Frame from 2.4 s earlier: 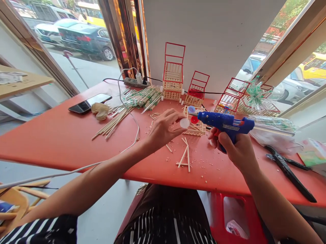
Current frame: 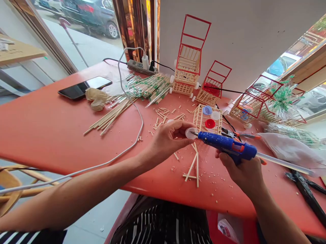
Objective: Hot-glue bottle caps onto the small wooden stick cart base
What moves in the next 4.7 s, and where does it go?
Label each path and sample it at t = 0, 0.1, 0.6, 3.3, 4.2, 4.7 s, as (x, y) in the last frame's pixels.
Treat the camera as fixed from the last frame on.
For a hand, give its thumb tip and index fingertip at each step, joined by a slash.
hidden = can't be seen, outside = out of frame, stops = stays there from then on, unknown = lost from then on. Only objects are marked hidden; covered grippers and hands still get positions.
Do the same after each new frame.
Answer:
blue hot glue gun: (227, 146) (227, 146) (226, 145) hidden outside outside
plain white bottle cap: (192, 134) (191, 134) (191, 133) (187, 124) (189, 125) (188, 154)
left hand: (197, 140)/(195, 130) (197, 140)/(195, 129) (198, 141)/(196, 130) (194, 128)/(185, 120) (197, 130)/(188, 123) (186, 157)/(194, 155)

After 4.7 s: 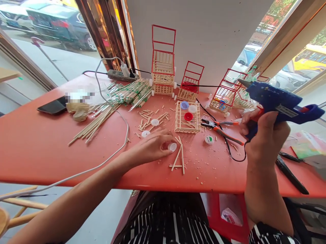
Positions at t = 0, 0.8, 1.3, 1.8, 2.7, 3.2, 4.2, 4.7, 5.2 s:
blue hot glue gun: (278, 102) (265, 106) (254, 112) (206, 132) (204, 133) stops
white bottle cap with green print: (209, 140) (202, 140) (197, 140) (167, 127) (163, 125) (163, 127) stops
left hand: (171, 149)/(179, 147) (206, 141)/(211, 142) (201, 149)/(201, 136) (173, 135)/(171, 122) (163, 119)/(161, 123) (163, 121)/(163, 122) (162, 123)/(164, 124) stops
right hand: (266, 105)/(248, 121) (258, 112)/(237, 128) (246, 116)/(230, 132) (199, 137)/(205, 147) unknown

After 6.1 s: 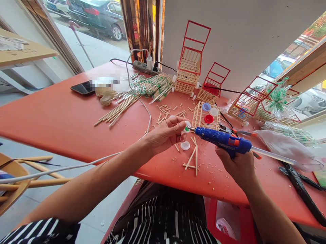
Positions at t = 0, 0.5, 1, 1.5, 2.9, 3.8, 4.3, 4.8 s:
blue hot glue gun: (223, 140) (224, 139) (223, 140) (225, 138) (222, 140) (221, 141) (233, 135) (222, 138)
left hand: (190, 123)/(187, 124) (190, 124)/(188, 125) (189, 122)/(187, 124) (189, 124)/(187, 124) (190, 123)/(187, 124) (189, 124)/(188, 122) (192, 129)/(189, 120) (186, 130)/(188, 123)
right hand: (214, 144)/(225, 160) (214, 143)/(225, 157) (214, 144)/(223, 158) (215, 143)/(225, 156) (214, 145)/(223, 158) (212, 146)/(219, 157) (226, 141)/(221, 151) (216, 144)/(215, 150)

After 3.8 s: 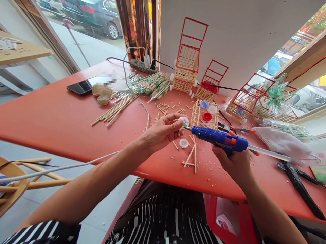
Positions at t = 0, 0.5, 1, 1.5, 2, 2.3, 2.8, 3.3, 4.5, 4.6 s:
blue hot glue gun: (220, 138) (231, 132) (220, 135) (213, 138) (212, 137) stops
left hand: (187, 121)/(186, 120) (190, 127)/(188, 118) (185, 128)/(186, 121) (180, 127)/(187, 123) (180, 128)/(188, 124) (182, 129)/(189, 127) (181, 129)/(187, 127) (180, 127)/(186, 127) stops
right hand: (210, 143)/(218, 154) (224, 138)/(219, 148) (214, 141)/(213, 147) (206, 144)/(214, 153) (206, 144)/(218, 156) (204, 144)/(217, 156) (204, 142)/(223, 157) (204, 143)/(220, 156) (207, 141)/(212, 148) (206, 142)/(216, 152)

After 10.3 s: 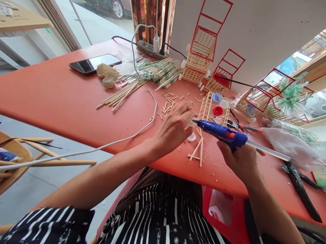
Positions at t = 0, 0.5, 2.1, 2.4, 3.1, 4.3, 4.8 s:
blue hot glue gun: (222, 134) (223, 134) (231, 129) (238, 126) (259, 119) (254, 122) (254, 122)
white bottle cap with green print: (193, 121) (193, 121) (190, 117) (190, 114) (202, 147) (199, 153) (201, 152)
left hand: (188, 122)/(195, 123) (189, 121)/(195, 123) (192, 118)/(193, 114) (193, 119)/(193, 111) (201, 151)/(206, 147) (198, 156)/(200, 153) (200, 155)/(203, 151)
right hand: (216, 139)/(227, 150) (216, 139)/(231, 153) (226, 136)/(229, 145) unknown

